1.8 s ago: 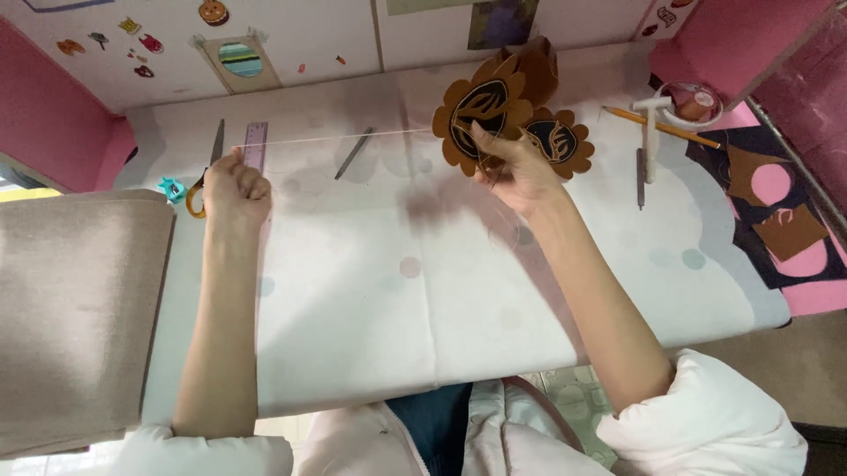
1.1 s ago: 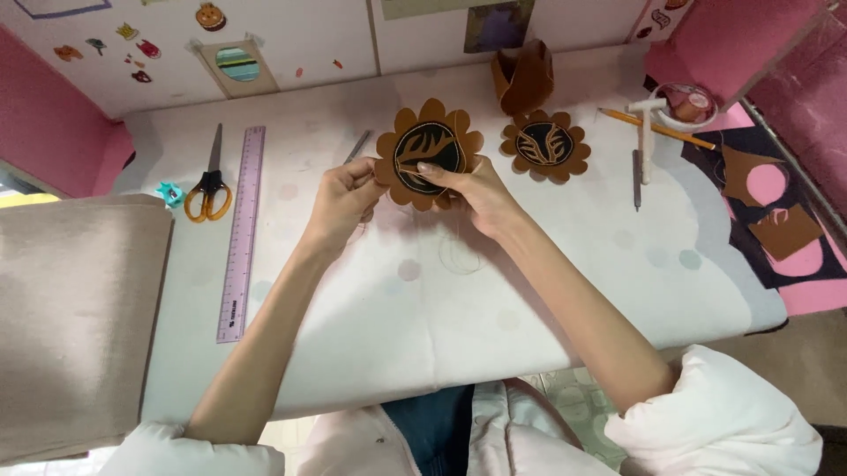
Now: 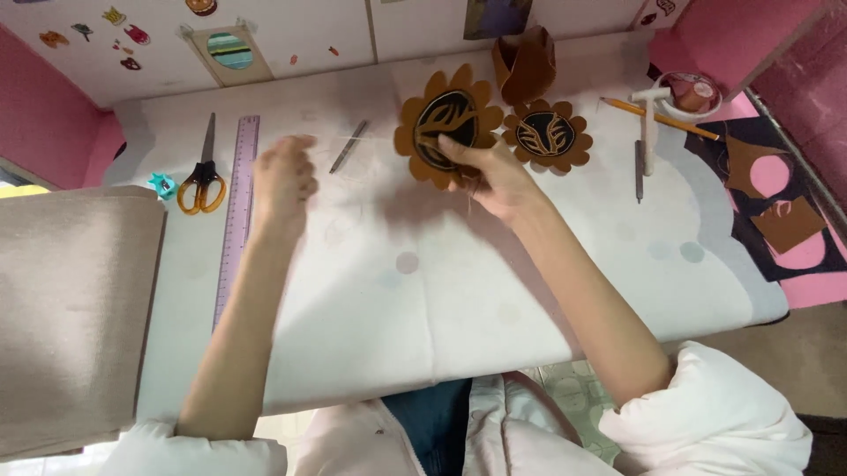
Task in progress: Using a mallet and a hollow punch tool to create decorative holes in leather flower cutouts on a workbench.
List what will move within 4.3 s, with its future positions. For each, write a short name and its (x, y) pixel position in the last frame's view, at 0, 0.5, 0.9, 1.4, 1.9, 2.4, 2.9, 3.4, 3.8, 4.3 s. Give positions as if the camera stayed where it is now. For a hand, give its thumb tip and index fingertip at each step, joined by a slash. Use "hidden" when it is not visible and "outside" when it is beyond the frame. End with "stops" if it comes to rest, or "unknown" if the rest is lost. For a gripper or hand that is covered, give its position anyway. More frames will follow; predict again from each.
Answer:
brown leather flower with black center: (447, 126) (465, 110) (428, 141) (439, 129) (460, 112) (446, 127) (430, 140) stops
needle with tan thread: (315, 139) (286, 120) (383, 169) (319, 141) (204, 146) (325, 127) (380, 161) (386, 163) stops
left hand: (303, 146)/(311, 148) (282, 129)/(287, 127) (390, 170)/(401, 169) (310, 147)/(317, 151) (198, 154)/(206, 148) (297, 135)/(329, 127) (383, 156)/(395, 160) (390, 158)/(401, 161) (389, 159)/(401, 160) (389, 170)/(401, 169)
right hand: (437, 142)/(443, 148) (451, 125)/(471, 131) (414, 153)/(428, 160) (423, 144)/(438, 152) (443, 120)/(461, 134) (431, 137)/(446, 145) (413, 147)/(430, 152) stops

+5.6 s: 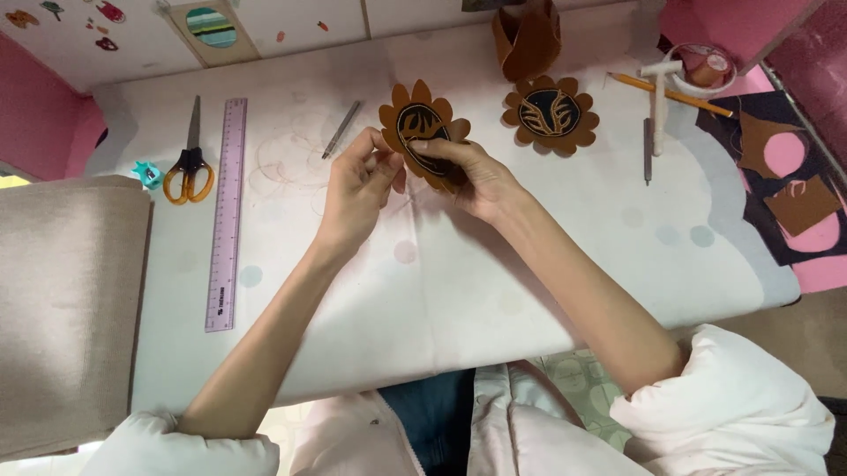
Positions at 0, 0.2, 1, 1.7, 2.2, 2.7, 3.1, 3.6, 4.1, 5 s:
needle with tan thread: (396, 153) (392, 152) (384, 160) (406, 151) (407, 152) (383, 155) (379, 153) (387, 149) (373, 137) (397, 151)
left hand: (396, 154)/(403, 153) (395, 150)/(400, 152) (392, 159)/(399, 161) (398, 156)/(404, 147) (397, 154)/(409, 151) (387, 153)/(402, 154) (386, 157)/(395, 160) (379, 157)/(389, 152) (359, 149)/(366, 125) (381, 149)/(388, 154)
right hand: (407, 142)/(425, 143) (404, 144)/(426, 145) (404, 156)/(427, 149) (420, 142)/(424, 149) (424, 146)/(423, 151) (407, 143)/(426, 138) (401, 151)/(424, 142) (408, 138)/(439, 132) (400, 146)/(426, 139) (410, 153)/(432, 136)

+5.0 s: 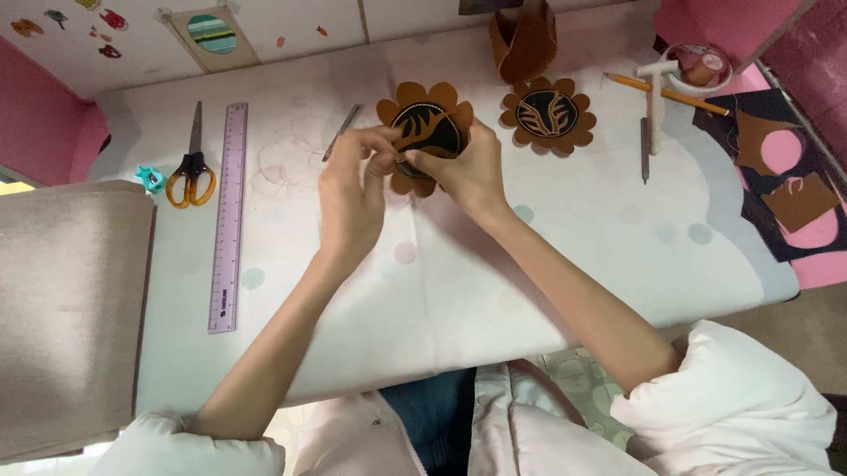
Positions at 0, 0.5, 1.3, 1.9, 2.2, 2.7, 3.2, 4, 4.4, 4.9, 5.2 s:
brown leather flower with black center: (423, 136) (567, 46) (424, 134) (527, 66) (498, 77) (441, 120) (420, 136) (481, 93) (437, 125) (463, 104) (469, 98)
needle with tan thread: (398, 151) (267, 109) (405, 155) (278, 102) (273, 110) (398, 172) (385, 164) (287, 139) (401, 152) (404, 176) (410, 214)
slim gray pen: (340, 131) (382, 143) (404, 144) (440, 146) stops
left hand: (383, 149)/(389, 154) (260, 111)/(274, 115) (404, 164)/(411, 163) (267, 104)/(281, 110) (276, 116)/(277, 103) (393, 174)/(403, 132) (380, 168)/(382, 156) (318, 144)/(303, 126) (396, 154)/(408, 160) (396, 174)/(396, 172) (410, 215)/(410, 210)
right hand: (411, 154)/(433, 136) (542, 59)/(624, 38) (410, 133)/(431, 122) (505, 69)/(544, 49) (475, 86)/(506, 80) (437, 143)/(432, 145) (414, 140)/(416, 141) (464, 103)/(494, 98) (414, 134)/(442, 111) (455, 122)/(472, 117) (459, 108)/(472, 105)

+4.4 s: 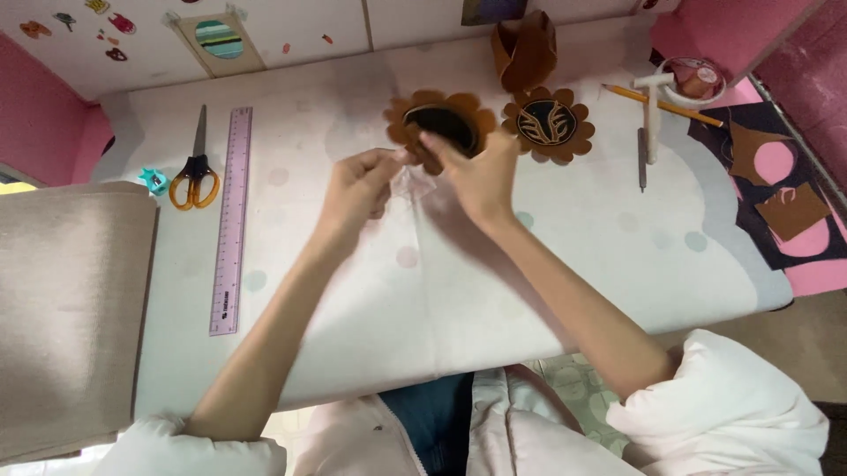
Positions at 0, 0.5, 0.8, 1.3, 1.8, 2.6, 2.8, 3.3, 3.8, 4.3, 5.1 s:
brown leather flower with black center: (441, 130) (466, 110) (472, 104) (436, 137) (433, 136) (491, 88) (454, 118) (504, 89) (417, 146) (555, 73) (635, 64)
needle with tan thread: (405, 156) (408, 179) (414, 217) (399, 145) (388, 160) (239, 117) (385, 153) (265, 122) (391, 164) (219, 89) (180, 129)
left hand: (401, 157)/(412, 163) (400, 177)/(400, 175) (414, 217)/(414, 213) (393, 152)/(399, 145) (381, 165)/(384, 161) (243, 131)/(243, 144) (389, 155)/(389, 127) (272, 134)/(275, 126) (389, 172)/(393, 164) (218, 97)/(217, 113) (181, 140)/(172, 133)
right hand: (418, 138)/(446, 116) (458, 127)/(475, 123) (463, 114)/(475, 111) (431, 151)/(424, 152) (421, 152)/(419, 146) (480, 126)/(476, 109) (450, 136)/(443, 137) (481, 93)/(508, 101) (410, 158)/(427, 138) (529, 84)/(554, 83) (599, 73)/(650, 81)

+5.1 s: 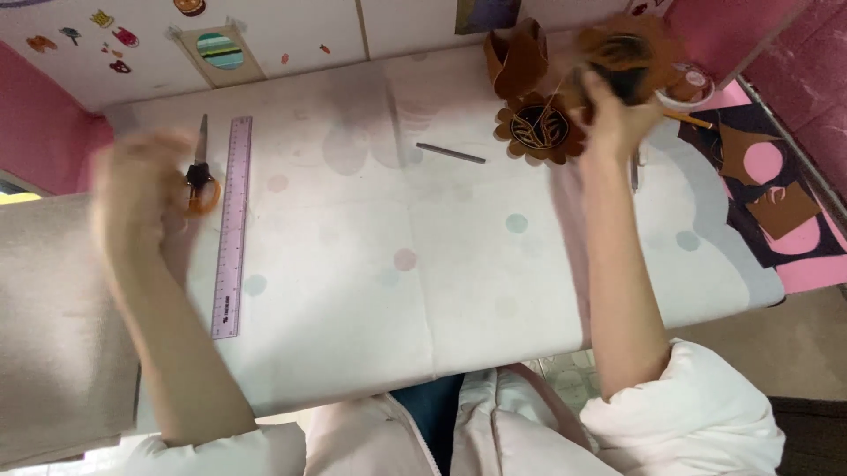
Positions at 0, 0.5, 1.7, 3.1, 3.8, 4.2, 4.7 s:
brown leather flower with black center: (619, 69) (433, 122) (405, 150) (506, 78) (413, 142) (443, 112) (484, 85)
needle with tan thread: (179, 138) (342, 156) (386, 162) (170, 149) (367, 175) (294, 130) (237, 129)
left hand: (180, 148)/(171, 141) (323, 144)/(333, 135) (380, 171)/(379, 174) (189, 167)/(171, 165) (379, 173)/(390, 173) (290, 133)/(288, 142) (243, 137)/(229, 139)
right hand: (585, 78)/(635, 84) (410, 134)/(454, 124) (397, 165)/(410, 171) (481, 108)/(479, 105) (392, 153)/(406, 155) (433, 135)/(433, 132) (469, 105)/(467, 113)

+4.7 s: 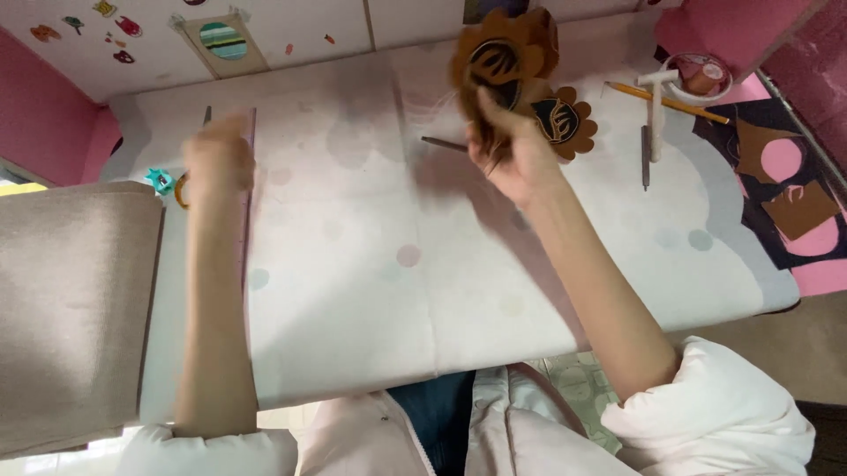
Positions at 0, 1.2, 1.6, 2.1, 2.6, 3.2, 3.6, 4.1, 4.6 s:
brown leather flower with black center: (495, 77) (483, 81) (508, 68) (430, 124) (441, 113) (440, 116) (430, 126) (426, 132) (424, 125)
needle with tan thread: (242, 120) (212, 108) (138, 104) (388, 157) (355, 155) (373, 139) (412, 150) (407, 152) (384, 159)
left hand: (248, 128)/(234, 130) (214, 118)/(214, 120) (154, 133)/(147, 108) (389, 161)/(403, 156) (346, 155)/(354, 157) (363, 142)/(372, 131) (403, 157)/(409, 151) (399, 157)/(412, 152) (385, 160)/(399, 157)
right hand: (479, 98)/(476, 106) (468, 105)/(464, 116) (491, 87)/(484, 99) (412, 142)/(428, 142) (423, 127)/(435, 136) (436, 133)/(429, 146) (428, 147)/(421, 155) (431, 151)/(423, 161) (397, 140)/(417, 141)

